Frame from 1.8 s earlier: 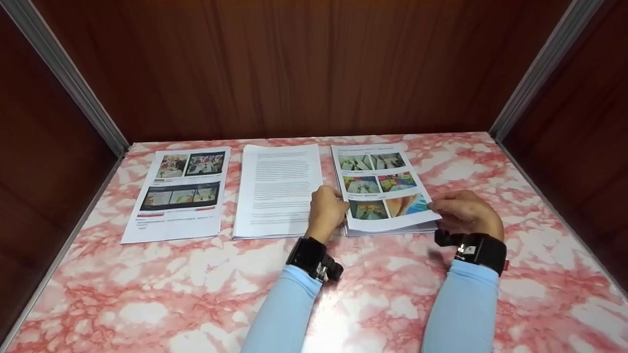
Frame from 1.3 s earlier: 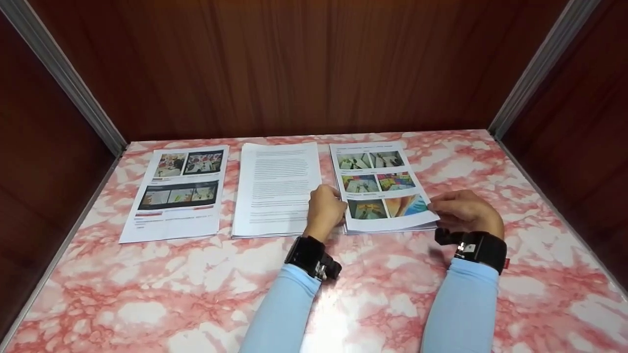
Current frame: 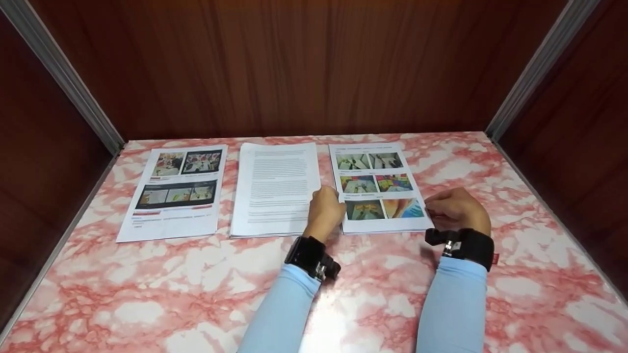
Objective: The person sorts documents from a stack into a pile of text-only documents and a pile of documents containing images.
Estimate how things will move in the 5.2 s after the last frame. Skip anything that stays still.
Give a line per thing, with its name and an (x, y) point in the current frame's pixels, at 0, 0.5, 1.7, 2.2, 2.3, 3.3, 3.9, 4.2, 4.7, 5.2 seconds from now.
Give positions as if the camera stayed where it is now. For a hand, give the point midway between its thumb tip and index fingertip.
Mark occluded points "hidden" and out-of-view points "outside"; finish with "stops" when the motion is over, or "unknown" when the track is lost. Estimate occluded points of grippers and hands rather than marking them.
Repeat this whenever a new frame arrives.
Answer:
left hand: (344, 203) (346, 188) (252, 160) (150, 182) (146, 188) (140, 204) (136, 206) (143, 216) (143, 210) unknown
right hand: (430, 201) (439, 184) (313, 159) (238, 187) (233, 194) (216, 209) (215, 206) (221, 213) (230, 204) unknown

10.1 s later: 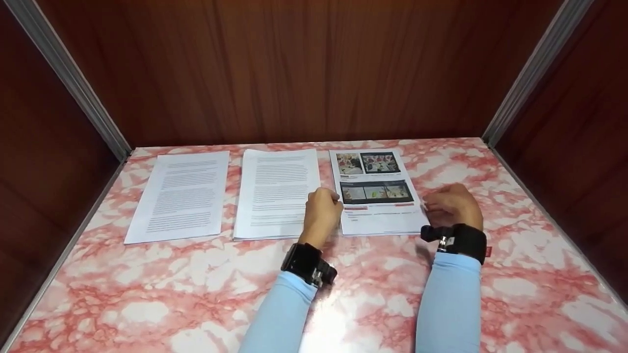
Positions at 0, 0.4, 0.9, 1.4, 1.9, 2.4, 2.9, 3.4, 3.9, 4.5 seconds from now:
left hand: (344, 197) (343, 192) (334, 184) (298, 172) (191, 181) (153, 206) (146, 209) (140, 208) (133, 213) (138, 215)
right hand: (431, 195) (426, 180) (412, 172) (364, 158) (264, 184) (230, 201) (220, 207) stops

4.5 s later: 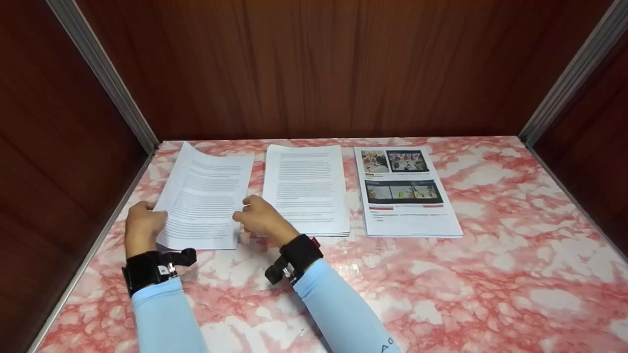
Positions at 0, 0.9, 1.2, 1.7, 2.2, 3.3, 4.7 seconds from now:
text-only sheet: (205, 198) (201, 199) (201, 201) (203, 198) (210, 172) (291, 162) (302, 188)
left hand: (165, 208) (164, 211) (164, 218) (166, 213) (173, 191) (254, 173) (268, 196)
right hand: (245, 205) (242, 216) (242, 219) (250, 211) (262, 190) (341, 164) (347, 193)

